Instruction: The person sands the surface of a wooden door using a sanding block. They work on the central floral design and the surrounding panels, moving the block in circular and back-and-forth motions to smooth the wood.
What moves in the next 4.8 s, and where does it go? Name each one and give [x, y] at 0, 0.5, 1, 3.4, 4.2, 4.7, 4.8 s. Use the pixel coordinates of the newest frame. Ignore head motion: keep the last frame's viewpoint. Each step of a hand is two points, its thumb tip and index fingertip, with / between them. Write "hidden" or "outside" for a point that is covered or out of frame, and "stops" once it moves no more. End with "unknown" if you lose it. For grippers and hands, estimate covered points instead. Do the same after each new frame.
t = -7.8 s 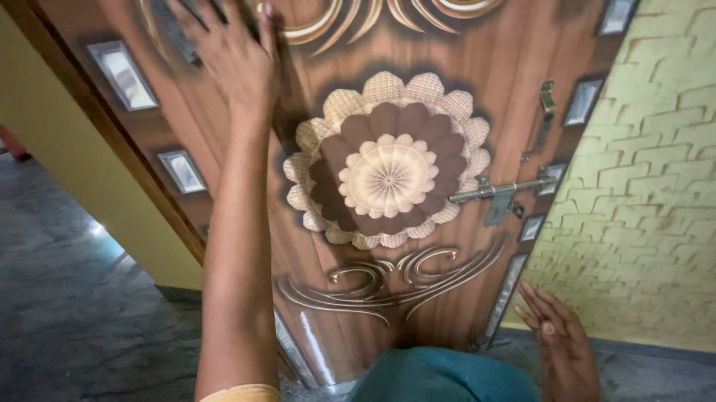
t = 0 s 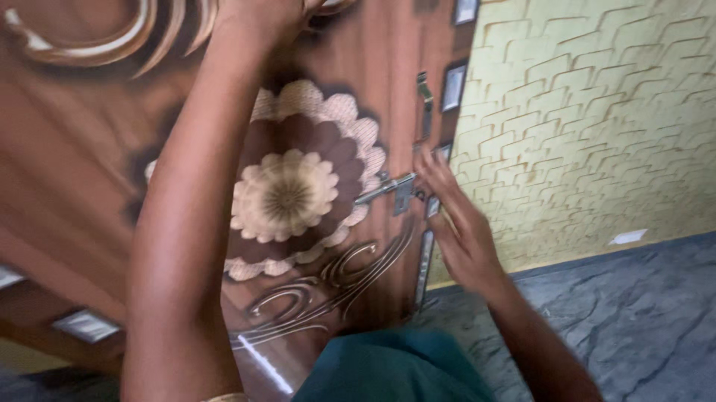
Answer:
gray cloth-like sanding pad: hidden hidden hidden hidden [235, 156] [373, 95] [375, 99]

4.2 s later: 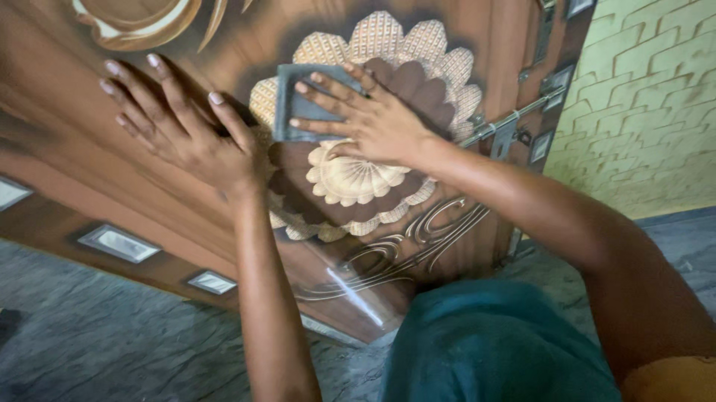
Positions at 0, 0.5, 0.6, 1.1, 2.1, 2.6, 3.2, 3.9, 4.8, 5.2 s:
gray cloth-like sanding pad: [317, 103] [484, 4] [486, 10] [513, 42] [455, 73] [528, 44] [527, 67] [526, 92] [370, 168] [324, 57]
left hand: [210, 96]/[153, 58] [209, 95]/[155, 62] [209, 93]/[155, 62] [214, 91]/[164, 59] [213, 96]/[168, 73] [223, 102]/[190, 81] [225, 102]/[219, 98] [221, 102]/[189, 81] [199, 110]/[155, 76] [197, 132]/[152, 80]
right hand: [329, 157]/[293, 119] [432, 13]/outside [440, 11]/outside [467, 68]/[517, 38] [420, 112]/[442, 69] [534, 92]/[530, 75] [554, 27]/[553, 25] [519, 111]/[523, 82] [359, 208]/[337, 187] [297, 141]/[276, 86]

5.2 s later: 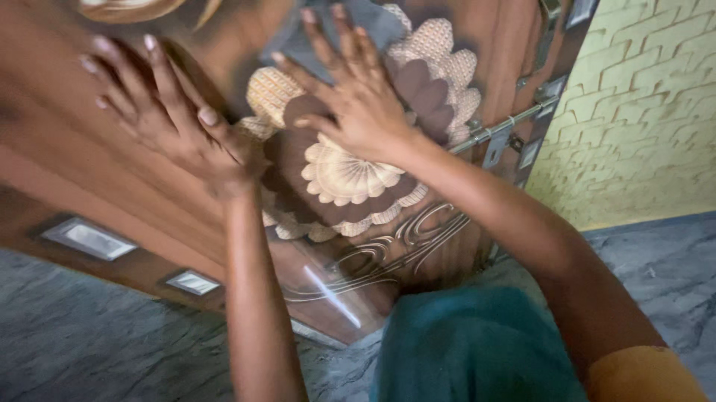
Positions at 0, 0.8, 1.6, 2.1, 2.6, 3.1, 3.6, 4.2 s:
gray cloth-like sanding pad: [333, 36] [167, 169] [154, 243] [285, 113] [297, 173] [204, 258] [357, 195] [317, 222]
left hand: [194, 108]/[143, 46] [189, 193]/[146, 160] [163, 216]/[105, 239] [342, 119]/[314, 84] [337, 186]/[331, 160] [201, 246]/[167, 267] [384, 184]/[355, 173] [348, 214]/[317, 203]
right hand: [298, 125]/[280, 63] [228, 194]/[194, 180] [463, 251]/[452, 219] [501, 269]/[474, 255] [539, 274]/[511, 257] [523, 278]/[497, 266] [570, 266]/[540, 255] [595, 255]/[565, 254]

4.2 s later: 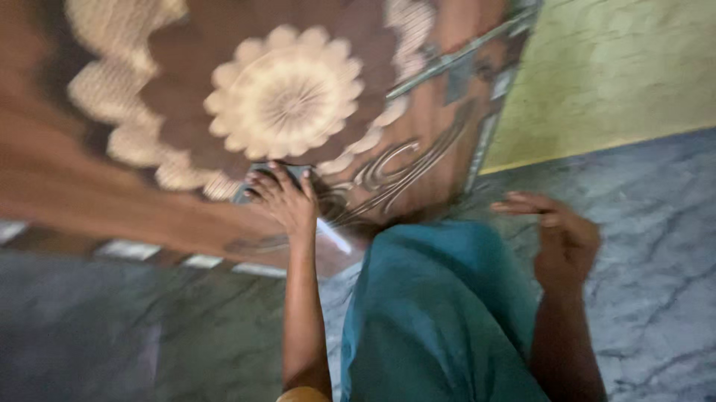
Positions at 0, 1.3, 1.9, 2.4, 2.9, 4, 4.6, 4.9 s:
gray cloth-like sanding pad: [272, 182] [284, 161] [304, 145] [389, 120] [430, 105] [433, 86] [369, 83] [378, 114]
left hand: [307, 170]/[269, 161] [318, 156]/[276, 141] [290, 195]/[253, 172] [218, 161]/[161, 163] [226, 161]/[177, 163] [233, 164]/[184, 166] [236, 165]/[187, 167] [236, 167]/[189, 168]
right hand: [548, 213]/[520, 210] [393, 213]/[381, 205] [305, 182]/[303, 139] [364, 148]/[394, 108] [406, 118]/[437, 87] [403, 107]/[440, 81] [340, 135]/[357, 85] [336, 167]/[358, 120]

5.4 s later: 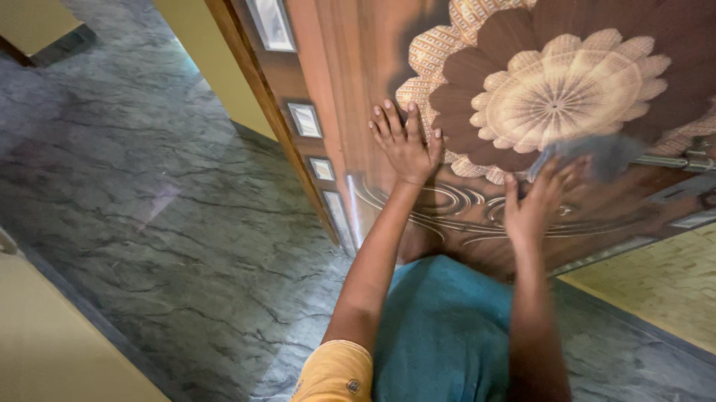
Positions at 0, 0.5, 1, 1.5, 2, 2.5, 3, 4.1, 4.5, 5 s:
gray cloth-like sanding pad: [587, 159] [611, 184] [639, 180] [644, 182] [603, 231] [676, 198] outside [697, 197] [712, 196] [692, 211]
right hand: [505, 178]/[556, 157] [572, 191]/[616, 184] [603, 184]/[648, 181] [600, 176]/[649, 181] [608, 230]/[626, 232] [638, 205]/[668, 190] [660, 195]/[702, 181] [715, 205]/outside [708, 203]/outside [697, 210]/[706, 213]

